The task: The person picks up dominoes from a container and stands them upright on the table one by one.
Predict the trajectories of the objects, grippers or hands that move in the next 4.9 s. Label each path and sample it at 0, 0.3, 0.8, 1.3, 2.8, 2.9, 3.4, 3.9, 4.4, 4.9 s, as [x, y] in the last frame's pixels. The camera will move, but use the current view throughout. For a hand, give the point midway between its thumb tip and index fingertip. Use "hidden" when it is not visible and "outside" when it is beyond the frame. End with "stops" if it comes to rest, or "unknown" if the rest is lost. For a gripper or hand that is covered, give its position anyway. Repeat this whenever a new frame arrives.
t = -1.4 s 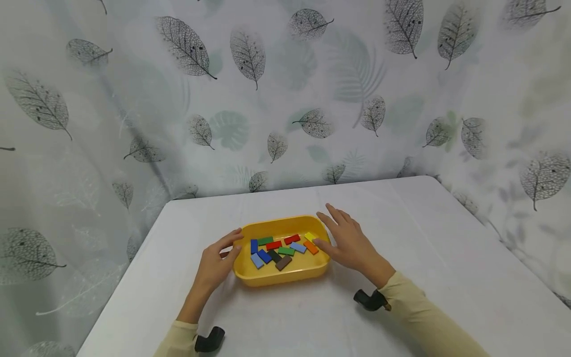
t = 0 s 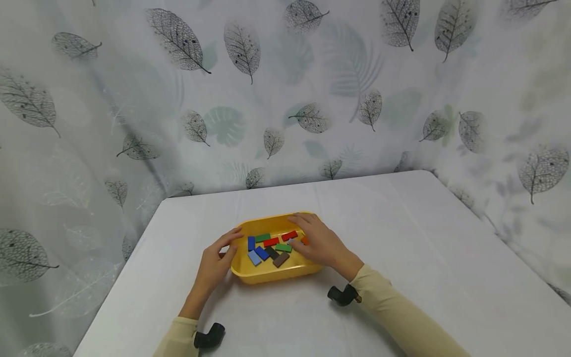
light green domino: [284, 247] [284, 247] [284, 247] [284, 247] [280, 247] [280, 247] [282, 243] [282, 236] [289, 228] [300, 216]
right hand: [291, 232] [291, 233] [285, 240] [279, 246] [280, 250] [280, 250] [282, 250] [282, 241] [289, 232] [300, 221]

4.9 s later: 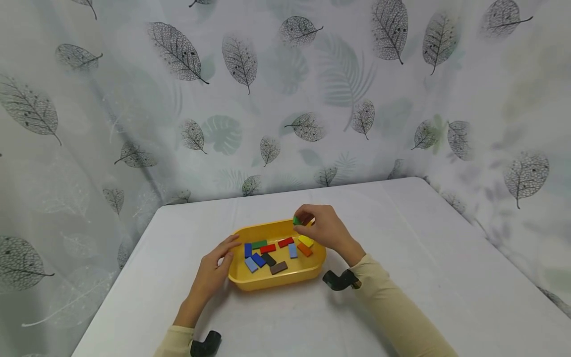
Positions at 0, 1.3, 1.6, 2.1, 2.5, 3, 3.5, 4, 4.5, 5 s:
light green domino: [296, 221] [319, 213] [321, 214] [326, 218] [328, 221] [329, 224] stops
right hand: [296, 226] [319, 215] [321, 216] [327, 218] [329, 220] [330, 225] [331, 227] [331, 227] [332, 225] [323, 215]

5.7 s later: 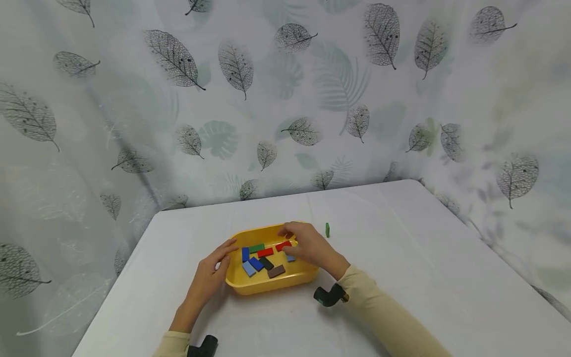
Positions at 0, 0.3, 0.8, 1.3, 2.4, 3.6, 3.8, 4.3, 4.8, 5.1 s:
brown domino: [276, 271] [276, 271] [276, 271] [272, 272] [268, 268] [267, 261] [269, 257] [272, 250] [277, 244] [282, 239]
right hand: [283, 243] [279, 253] [272, 266] [271, 270] [269, 272] [270, 264] [271, 260] [274, 253] [278, 246] [282, 241]

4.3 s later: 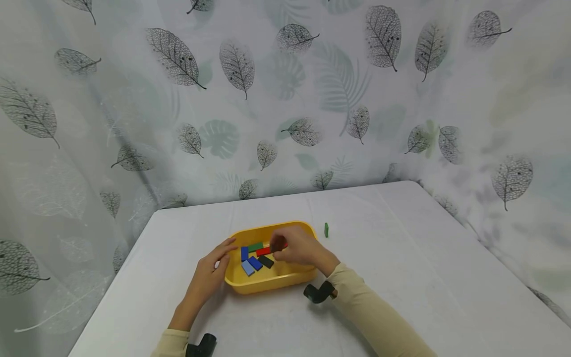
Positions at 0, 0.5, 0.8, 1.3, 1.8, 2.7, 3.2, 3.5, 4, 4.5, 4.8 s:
brown domino: [272, 250] [277, 244] [282, 239] [289, 234] [297, 227] [310, 221] [319, 218] [323, 218] [329, 219] [332, 222] [333, 223]
right hand: [274, 253] [279, 245] [283, 241] [289, 236] [298, 229] [310, 221] [319, 217] [323, 216] [329, 217] [332, 219] [334, 221]

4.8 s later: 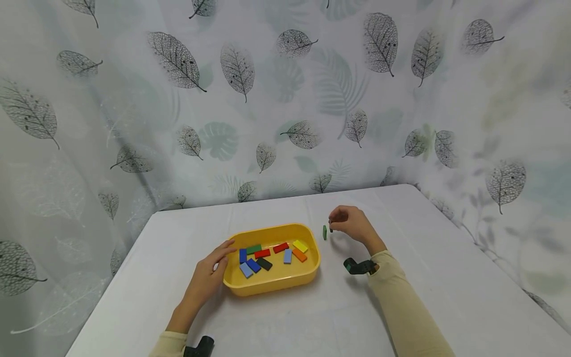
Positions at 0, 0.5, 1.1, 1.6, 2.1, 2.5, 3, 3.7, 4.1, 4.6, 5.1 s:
right hand: [332, 223] [334, 226] [334, 230] [335, 230] [336, 221] [321, 218] [304, 224] [284, 243] [284, 248] [288, 261] [283, 262]

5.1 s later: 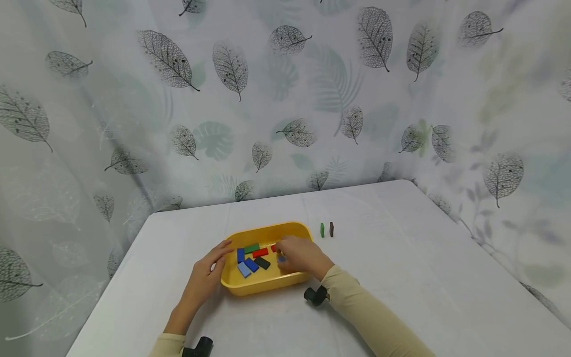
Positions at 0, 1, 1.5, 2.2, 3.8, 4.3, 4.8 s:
light blue domino: [281, 258] [282, 257] [280, 255] [280, 256] [286, 237] [292, 231] [302, 222]
right hand: [280, 261] [282, 260] [278, 257] [278, 258] [286, 239] [292, 233] [303, 225]

